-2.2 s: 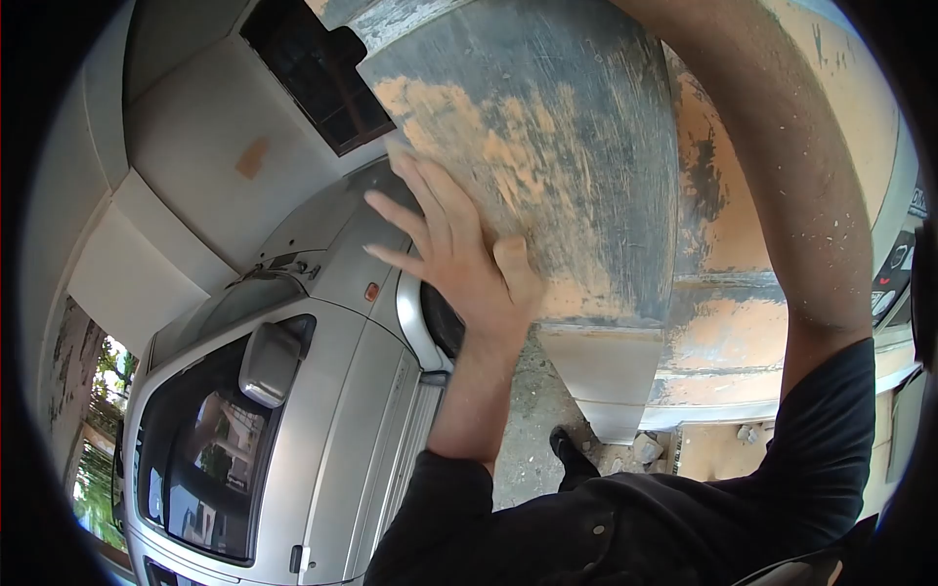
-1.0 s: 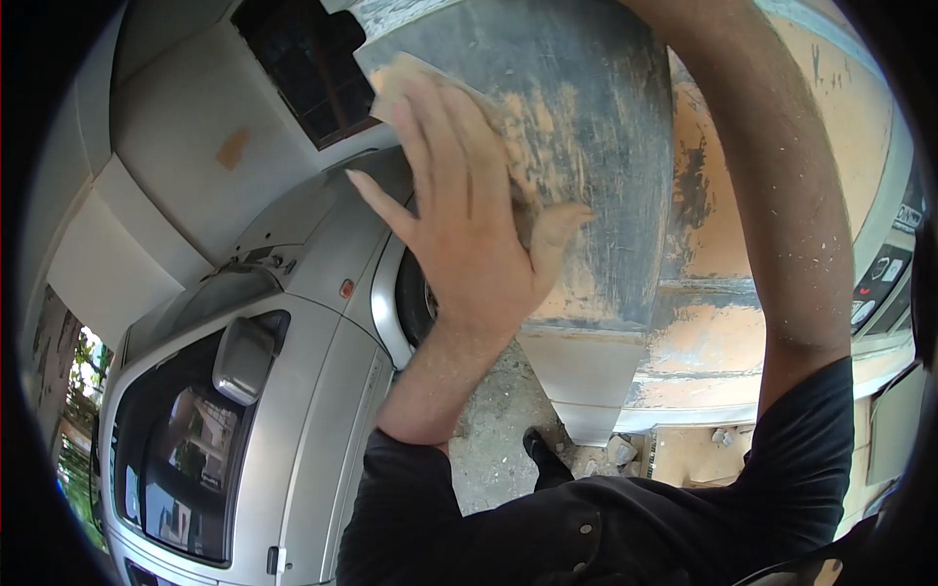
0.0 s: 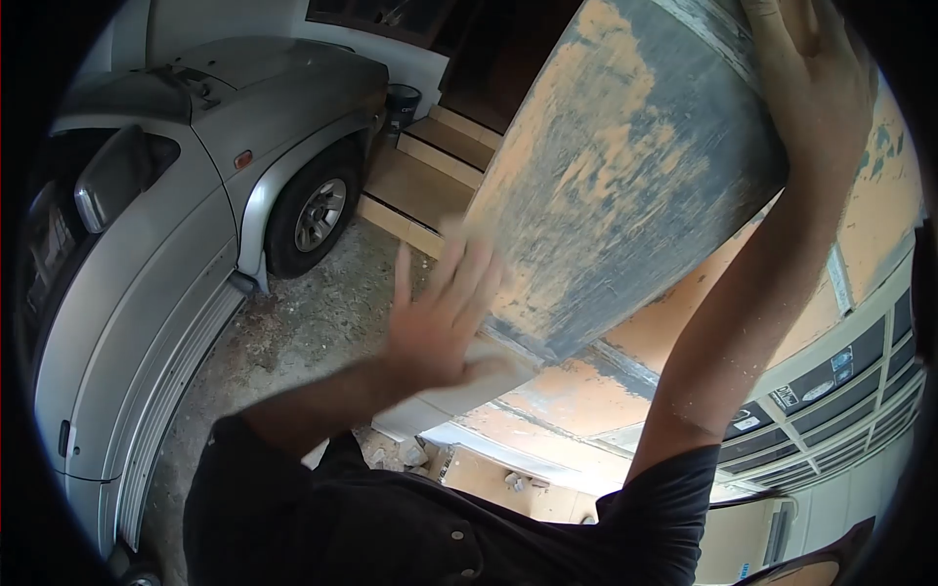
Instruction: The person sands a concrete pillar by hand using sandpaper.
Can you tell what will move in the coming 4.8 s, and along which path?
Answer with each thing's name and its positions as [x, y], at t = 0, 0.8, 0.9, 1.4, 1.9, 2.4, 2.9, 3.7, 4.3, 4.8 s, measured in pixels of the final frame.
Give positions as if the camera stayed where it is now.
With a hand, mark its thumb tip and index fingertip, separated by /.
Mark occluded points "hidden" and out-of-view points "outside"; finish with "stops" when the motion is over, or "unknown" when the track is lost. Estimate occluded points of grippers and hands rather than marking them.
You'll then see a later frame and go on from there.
folded piece of brown sandpaper: [478, 246] [476, 251] [475, 252] [474, 256] [489, 184] [502, 137] [515, 152] [511, 153] [422, 180] [310, 281]

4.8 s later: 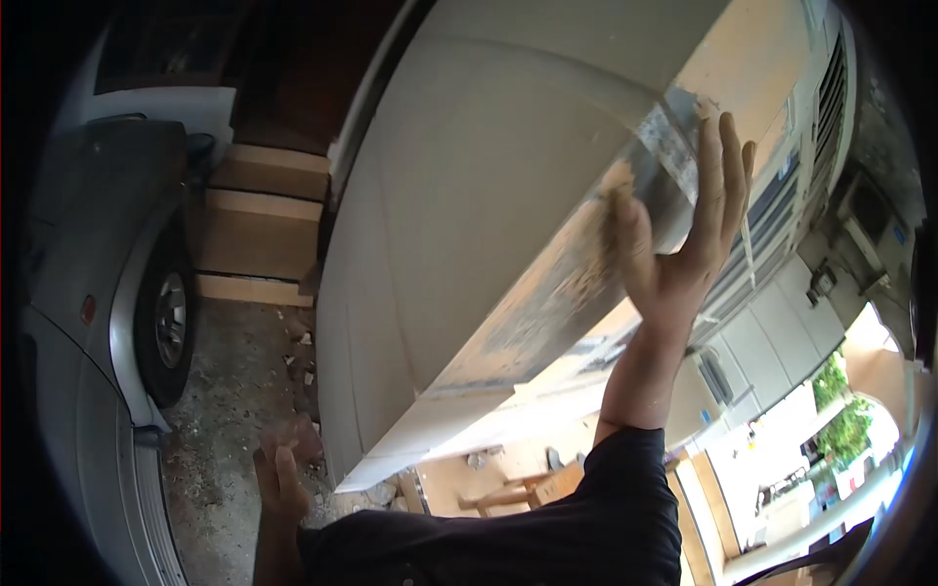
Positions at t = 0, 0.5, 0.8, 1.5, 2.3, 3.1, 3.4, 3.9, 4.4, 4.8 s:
folded piece of brown sandpaper: [290, 439] [330, 399] [369, 436] [476, 452] [583, 423] [525, 439] [532, 438] outside outside outside
left hand: [282, 444]/[296, 425] [322, 408]/[344, 395] [369, 445]/[375, 439] [489, 445]/[472, 417] [604, 320]/[633, 253] [445, 404]/[419, 363] [480, 460]/[465, 432] outside outside outside
right hand: [626, 187]/[703, 123] [448, 344]/[502, 269] [414, 362]/[494, 314] [484, 458]/[486, 437] [590, 426]/[583, 427] [537, 435]/[528, 422] [542, 444]/[538, 419] outside/[474, 574] outside outside

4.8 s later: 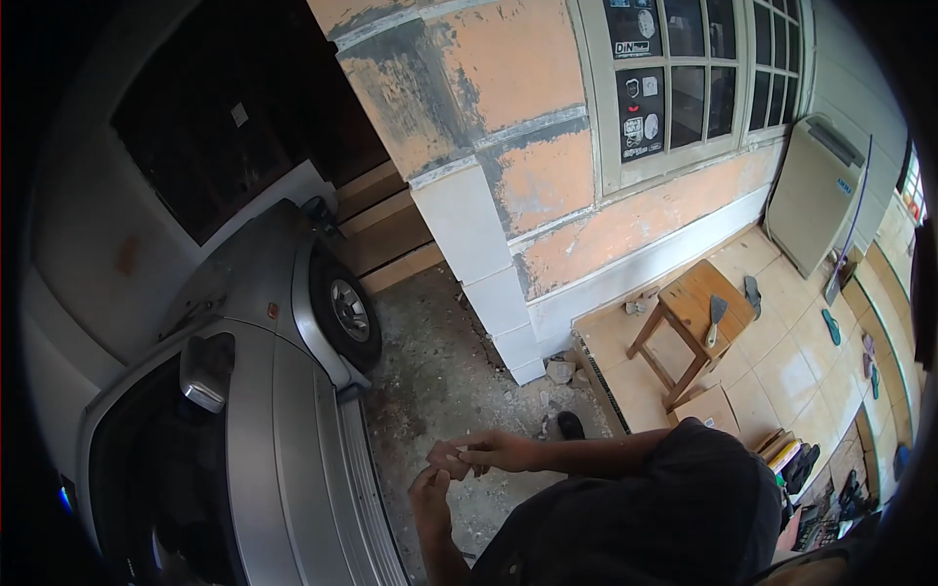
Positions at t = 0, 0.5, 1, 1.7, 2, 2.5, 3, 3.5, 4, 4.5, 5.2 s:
folded piece of brown sandpaper: [448, 460] [487, 460] [487, 470] [507, 472] [509, 433] [497, 393] [493, 311] [492, 236] [471, 219] [412, 186] [410, 177]
left hand: [444, 471]/[449, 468] [487, 467]/[482, 468] [487, 475]/[471, 462] [496, 469]/[493, 461] [498, 437]/[494, 435] [486, 407]/[490, 404] [496, 324]/[490, 321] [476, 251]/[477, 241] [462, 226]/[456, 224] [398, 195]/[392, 191] [406, 195]/[396, 190]
right hand: [461, 459]/[445, 442] [501, 478]/[479, 452] [503, 492]/[481, 458] [518, 466]/[508, 470] [519, 416]/[514, 427] [511, 382]/[492, 371] [501, 300]/[496, 298] [508, 242]/[504, 229] [477, 215]/[482, 204] [426, 195]/[424, 181] [413, 171]/[421, 149]

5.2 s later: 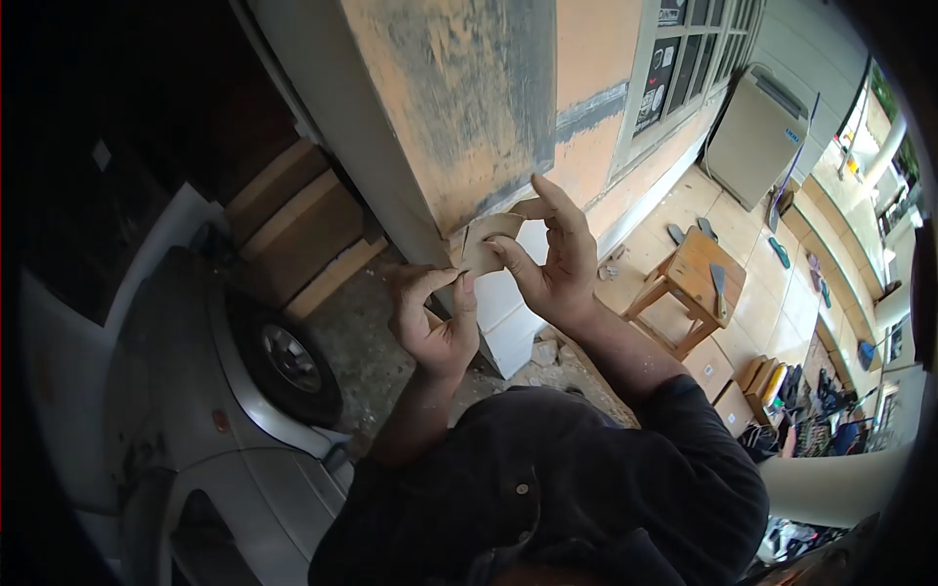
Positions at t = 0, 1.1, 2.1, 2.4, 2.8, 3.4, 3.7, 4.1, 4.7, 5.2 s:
folded piece of brown sandpaper: [485, 243] hidden [447, 119] [472, 122] [411, 146] [427, 195] [421, 211] hidden hidden hidden
left hand: [468, 276]/[449, 271] [502, 236]/[399, 213] [440, 180]/[417, 165] [456, 182]/[441, 175] [410, 194]/[363, 191] [422, 247]/[380, 241] [431, 268]/[365, 235] [509, 206]/[402, 188] [506, 205]/[400, 193] [503, 201]/[398, 189]

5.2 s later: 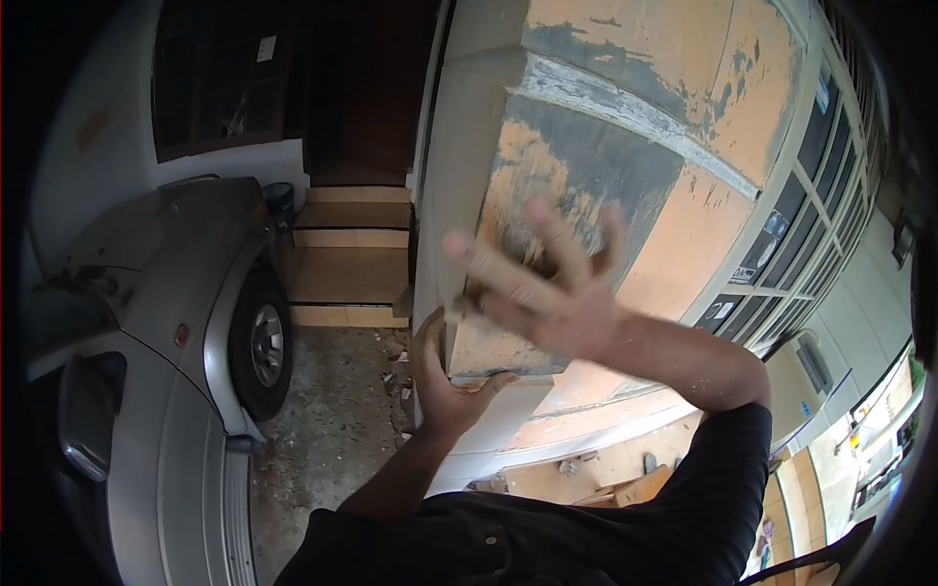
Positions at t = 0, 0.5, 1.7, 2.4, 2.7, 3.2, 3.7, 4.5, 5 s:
folded piece of brown sandpaper: hidden hidden [536, 217] hidden hidden hidden hidden hidden [454, 342]
left hand: [511, 377]/[445, 319] [514, 377]/[453, 317] [506, 376]/[441, 331] [505, 373]/[441, 336] [505, 374]/[441, 338] [493, 379]/[422, 347] [481, 382]/[433, 347] [476, 380]/[437, 349] [456, 383]/[433, 350]
right hand: [475, 272]/[486, 249] [512, 191]/[518, 158] [520, 283]/[509, 250] [520, 385]/[467, 322] [508, 352]/[470, 261] [498, 405]/[444, 334] [505, 403]/[454, 333] [501, 372]/[458, 299] [495, 400]/[439, 338]

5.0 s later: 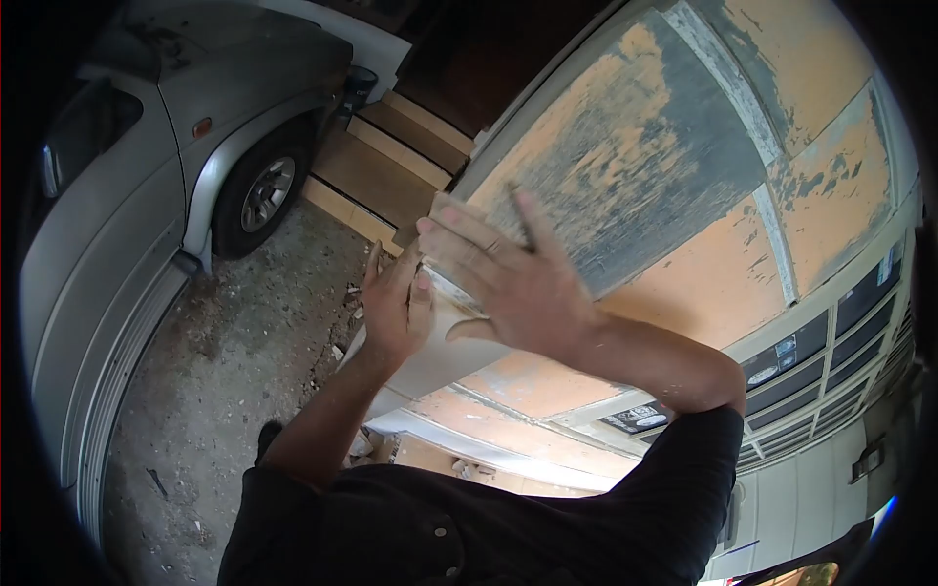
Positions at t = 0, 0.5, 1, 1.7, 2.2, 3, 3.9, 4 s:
folded piece of brown sandpaper: [457, 220] hidden hidden hidden hidden hidden [488, 266] hidden
left hand: [427, 275]/[426, 231] [426, 275]/[429, 231] [435, 282]/[419, 228] [488, 296]/[447, 208] [432, 307]/[412, 202] [406, 308]/[417, 210] [374, 316]/[390, 198] [376, 317]/[393, 198]
right hand: [456, 314]/[447, 201] [506, 237]/[544, 113] [525, 169]/[595, 40] [546, 172]/[571, 49] [503, 274]/[507, 172] [493, 285]/[496, 152] [460, 342]/[442, 245] [477, 317]/[472, 217]

